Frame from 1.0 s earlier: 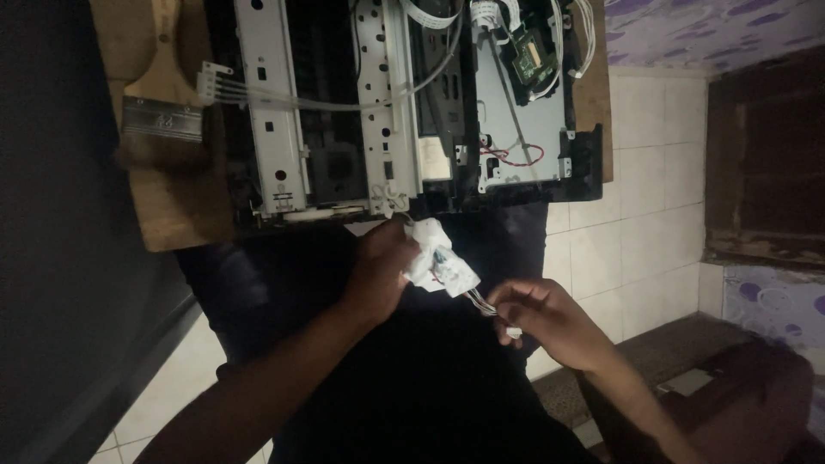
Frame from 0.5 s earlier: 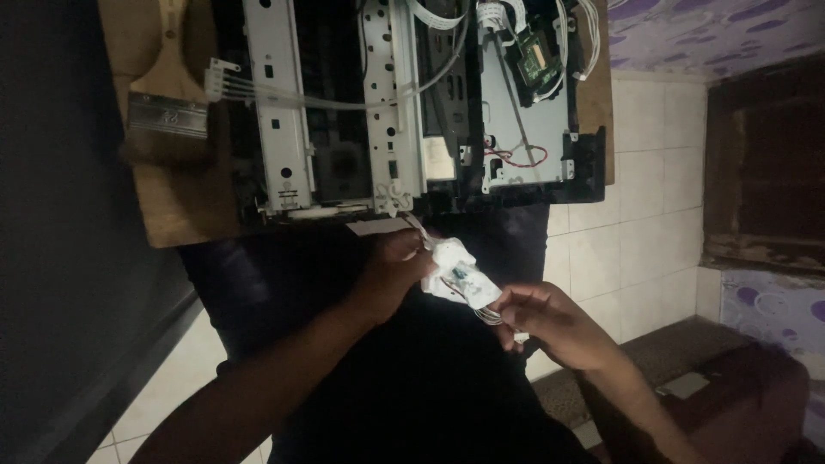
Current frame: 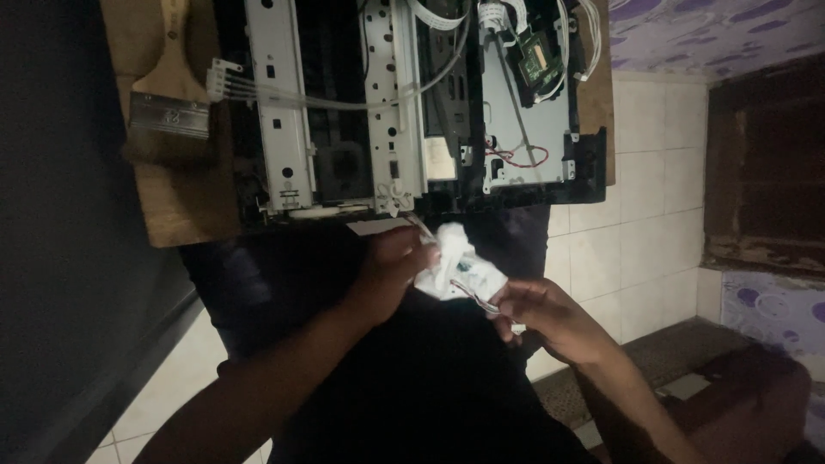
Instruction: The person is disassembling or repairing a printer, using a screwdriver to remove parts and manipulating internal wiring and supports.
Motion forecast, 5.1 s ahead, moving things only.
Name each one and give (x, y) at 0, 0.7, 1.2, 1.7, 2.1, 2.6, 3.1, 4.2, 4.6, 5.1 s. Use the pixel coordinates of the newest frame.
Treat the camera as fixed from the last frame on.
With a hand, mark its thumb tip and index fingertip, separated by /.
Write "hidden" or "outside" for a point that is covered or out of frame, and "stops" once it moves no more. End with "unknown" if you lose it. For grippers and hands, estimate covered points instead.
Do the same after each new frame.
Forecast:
crumpled white tissue: (458, 267) (472, 284) (456, 254) (484, 298) (496, 284) (502, 285) (494, 292) (484, 283) stops
white and red wire bundle with connector: (456, 282) (443, 252) (463, 289) (452, 259) (458, 252) (453, 250) (451, 247) (429, 252) (434, 251) (435, 251)
left hand: (436, 254)/(423, 272) (462, 271)/(439, 284) (433, 243)/(424, 260) (476, 293)/(462, 295) (492, 274)/(485, 277) (488, 280)/(485, 255) (485, 276)/(475, 263) (483, 276)/(466, 281) (495, 287)/(479, 277) (492, 282)/(474, 285)
right hand: (503, 306)/(496, 311) (502, 310)/(492, 316) (497, 315)/(486, 323) (497, 308)/(491, 321) (569, 278)/(514, 247) (504, 287)/(507, 274) (518, 279)/(507, 277) (519, 278)/(513, 253) (497, 283)/(493, 278) (495, 287)/(494, 286)

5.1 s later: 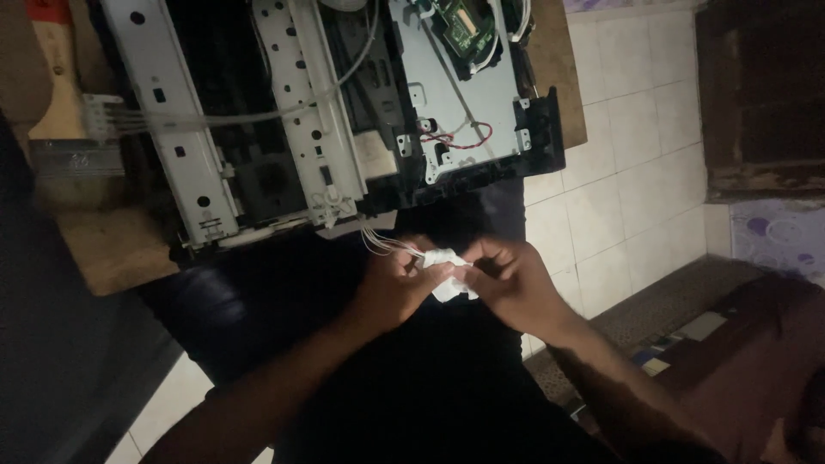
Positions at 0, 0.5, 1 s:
left hand: (456, 269)/(441, 275) (447, 268)/(428, 287) (422, 246)/(447, 244)
right hand: (460, 275)/(460, 274) (462, 272)/(459, 273) (450, 296)/(453, 270)

